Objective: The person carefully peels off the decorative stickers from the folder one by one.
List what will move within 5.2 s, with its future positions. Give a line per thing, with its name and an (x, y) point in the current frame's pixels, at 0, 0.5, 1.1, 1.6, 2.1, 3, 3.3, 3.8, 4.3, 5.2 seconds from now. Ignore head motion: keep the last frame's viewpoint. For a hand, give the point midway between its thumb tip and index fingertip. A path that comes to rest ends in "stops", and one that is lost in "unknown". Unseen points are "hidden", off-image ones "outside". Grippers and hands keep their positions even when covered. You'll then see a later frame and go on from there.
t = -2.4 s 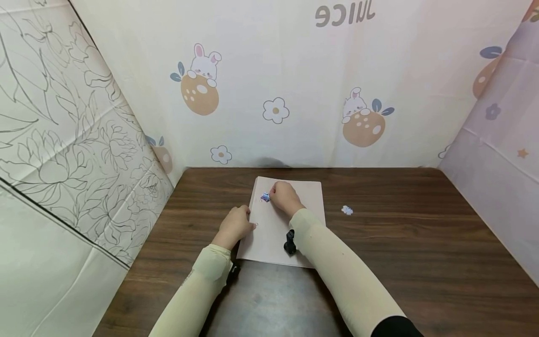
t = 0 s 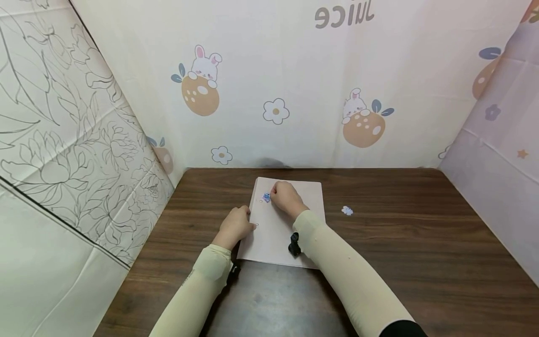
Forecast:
blue cartoon sticker: (267, 198) (267, 197) (268, 199) (269, 199) (270, 200) (274, 203) (275, 204) (278, 205) (281, 205) (286, 205)
right hand: (282, 196) (284, 197) (283, 197) (285, 198) (286, 199) (289, 201) (290, 202) (293, 203) (295, 204) (300, 204)

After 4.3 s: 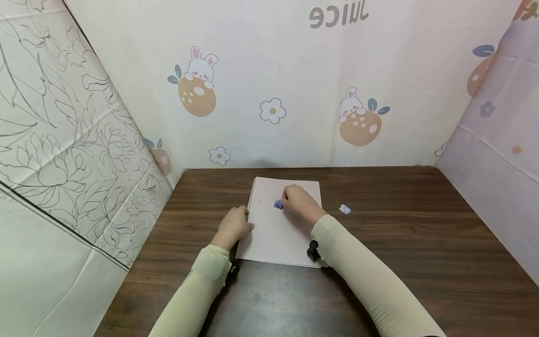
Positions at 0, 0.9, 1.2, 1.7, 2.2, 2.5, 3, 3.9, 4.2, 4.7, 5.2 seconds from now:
blue cartoon sticker: (279, 204) (284, 204) (285, 204) (289, 204) (291, 205) (293, 205) (295, 205) (302, 205) (304, 205) (307, 205) (309, 205)
right hand: (293, 203) (298, 203) (299, 203) (303, 204) (305, 204) (308, 203) (310, 203) (316, 203) (318, 203) (322, 204) (324, 203)

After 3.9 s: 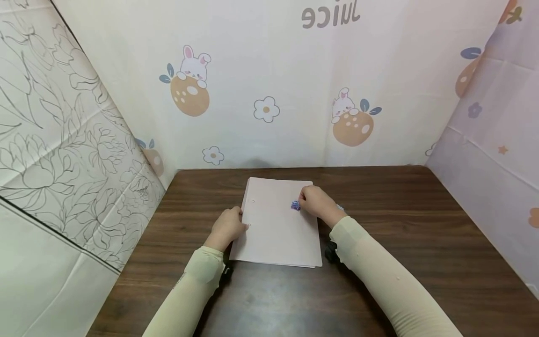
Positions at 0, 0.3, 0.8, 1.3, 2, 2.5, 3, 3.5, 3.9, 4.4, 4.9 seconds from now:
blue cartoon sticker: (296, 205) (297, 205) (301, 205) (303, 205) (306, 205) (310, 205) (313, 204) (317, 204) (320, 203) (324, 202) (326, 199)
right hand: (310, 203) (312, 202) (316, 203) (318, 203) (322, 204) (325, 204) (329, 203) (333, 203) (337, 202) (340, 201) (341, 199)

